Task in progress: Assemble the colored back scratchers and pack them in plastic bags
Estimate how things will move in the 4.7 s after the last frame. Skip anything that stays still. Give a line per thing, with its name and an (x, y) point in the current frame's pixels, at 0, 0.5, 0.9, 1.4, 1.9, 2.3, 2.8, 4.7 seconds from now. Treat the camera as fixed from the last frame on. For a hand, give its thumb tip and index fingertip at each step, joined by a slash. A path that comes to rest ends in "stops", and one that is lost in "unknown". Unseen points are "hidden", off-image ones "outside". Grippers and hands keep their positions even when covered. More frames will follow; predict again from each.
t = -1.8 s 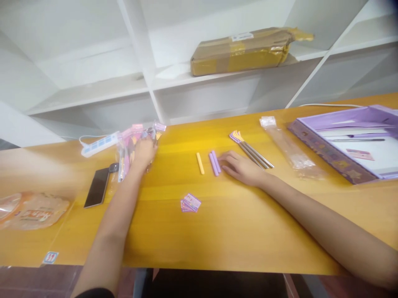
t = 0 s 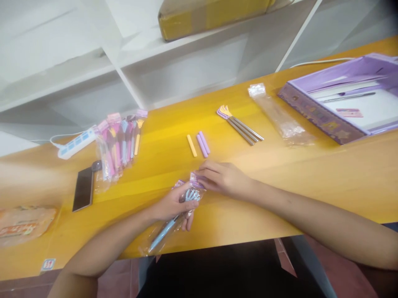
blue hand-shaped back scratcher: (185, 204) (184, 205) (183, 205) (183, 222) (183, 219) (184, 202) (214, 164) (203, 137)
blue handle grip: (161, 236) (160, 234) (160, 234) (151, 233) (151, 233) (168, 237) (197, 192) (173, 149)
clear plastic sleeve bag: (175, 218) (174, 217) (174, 217) (175, 224) (178, 221) (180, 213) (225, 135) (276, 111)
small pink and purple label card: (197, 180) (200, 182) (201, 180) (206, 168) (181, 188) stops
left hand: (201, 203)/(204, 185) (201, 204)/(203, 182) (199, 204)/(202, 181) (200, 228)/(209, 230) (197, 226)/(203, 231) (192, 201)/(201, 202) (192, 208)/(203, 206) (174, 155)/(168, 162)
right hand: (199, 182)/(196, 177) (206, 178)/(199, 175) (206, 174)/(203, 174) (206, 161)/(208, 168) (195, 180)/(192, 182) (198, 179)/(207, 192) (244, 100)/(241, 124) unknown

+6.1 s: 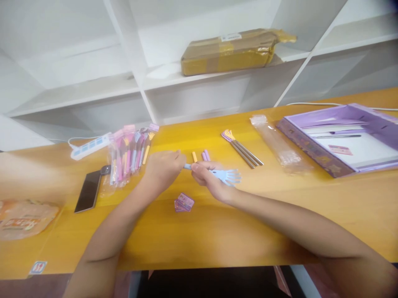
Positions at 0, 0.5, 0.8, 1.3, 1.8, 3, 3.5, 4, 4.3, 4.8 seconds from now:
blue hand-shaped back scratcher: (210, 171) (211, 172) (211, 173) (211, 168) (209, 169) (205, 173) (208, 187) (208, 213) (209, 219) (213, 230)
blue handle grip: (186, 166) (186, 166) (187, 166) (190, 165) (190, 167) (186, 165) (188, 175) (191, 186) (192, 190) (192, 193)
left hand: (177, 154)/(173, 167) (179, 151)/(173, 166) (179, 152)/(173, 166) (176, 157)/(179, 167) (183, 158)/(181, 168) (180, 160)/(177, 169) (189, 174)/(181, 180) (197, 172)/(185, 181) stops
right hand: (191, 164)/(205, 181) (192, 165)/(204, 183) (192, 166)/(206, 183) (192, 155)/(205, 174) (188, 161)/(204, 175) (190, 167)/(203, 171) (183, 194)/(207, 192) (183, 204)/(201, 211) (184, 207)/(200, 216) (185, 212)/(203, 223)

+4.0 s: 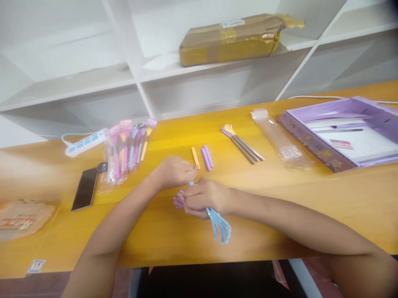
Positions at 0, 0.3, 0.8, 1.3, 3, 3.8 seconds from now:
blue hand-shaped back scratcher: (208, 210) (209, 217) (213, 228) (217, 229) hidden (244, 206)
blue handle grip: (191, 183) (191, 187) (191, 190) (186, 184) (150, 152) (195, 164)
left hand: (197, 168)/(184, 178) (198, 168)/(184, 178) (195, 169)/(182, 180) (190, 165)/(179, 176) (154, 141)/(147, 153) (193, 160)/(193, 163)
right hand: (182, 202)/(201, 209) (183, 205)/(200, 214) (184, 210)/(203, 221) (184, 224)/(201, 224) unknown

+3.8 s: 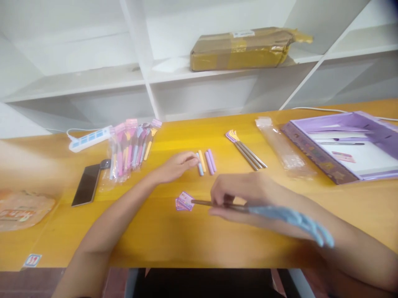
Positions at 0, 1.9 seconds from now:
blue hand-shaped back scratcher: (252, 209) (250, 141)
left hand: (199, 162)/(198, 165) (197, 168)/(193, 176)
right hand: (213, 212)/(224, 210) (249, 142)/(252, 146)

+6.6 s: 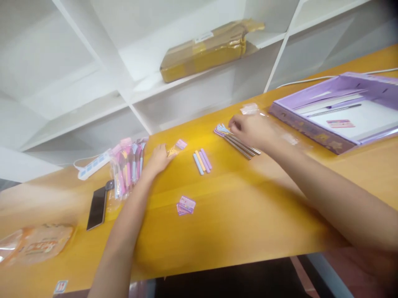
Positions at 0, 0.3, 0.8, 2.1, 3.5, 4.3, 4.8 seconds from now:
yellow hand-shaped back scratcher: (163, 160) (161, 174) (186, 226) (186, 230) (204, 219) (211, 195) (213, 200)
clear plastic sleeve bag: (166, 157) (159, 176) (184, 227) (184, 229) (203, 217) (213, 181) (281, 80)
small pink and purple label card: (181, 145) (168, 141) (198, 185) (199, 187) (181, 201) stops
left hand: (173, 154)/(169, 149) (171, 163)/(172, 161) (207, 214)/(200, 210) (206, 218)/(204, 214) (206, 230)/(214, 230) (209, 238)/(216, 225) (205, 228)/(200, 231)
right hand: (233, 126)/(231, 129) (216, 162)/(212, 160) (201, 189)/(203, 184) (207, 185)/(204, 183) (208, 178)/(219, 192) (218, 156)/(224, 162) (280, 58)/(272, 67)

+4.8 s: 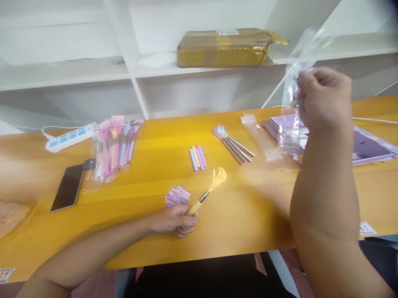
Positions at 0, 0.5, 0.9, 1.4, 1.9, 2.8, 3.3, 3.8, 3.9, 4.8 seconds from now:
yellow hand-shaped back scratcher: (205, 195) (205, 196) (205, 196) (193, 196) (181, 187) (174, 204) (173, 206) (176, 210) (179, 211) (179, 224)
clear plastic sleeve bag: (297, 95) (268, 139) (263, 140) stops
left hand: (199, 222)/(189, 224) (197, 220)/(187, 223) (198, 217)/(185, 222) (195, 221)/(182, 224) (176, 183)/(173, 188) (172, 178)/(164, 187) (170, 177)/(161, 187) (172, 180)/(165, 191) (174, 182)/(167, 193) (173, 180)/(163, 193)
right hand: (299, 75)/(287, 82) (268, 123)/(270, 120) (277, 105)/(275, 106) unknown

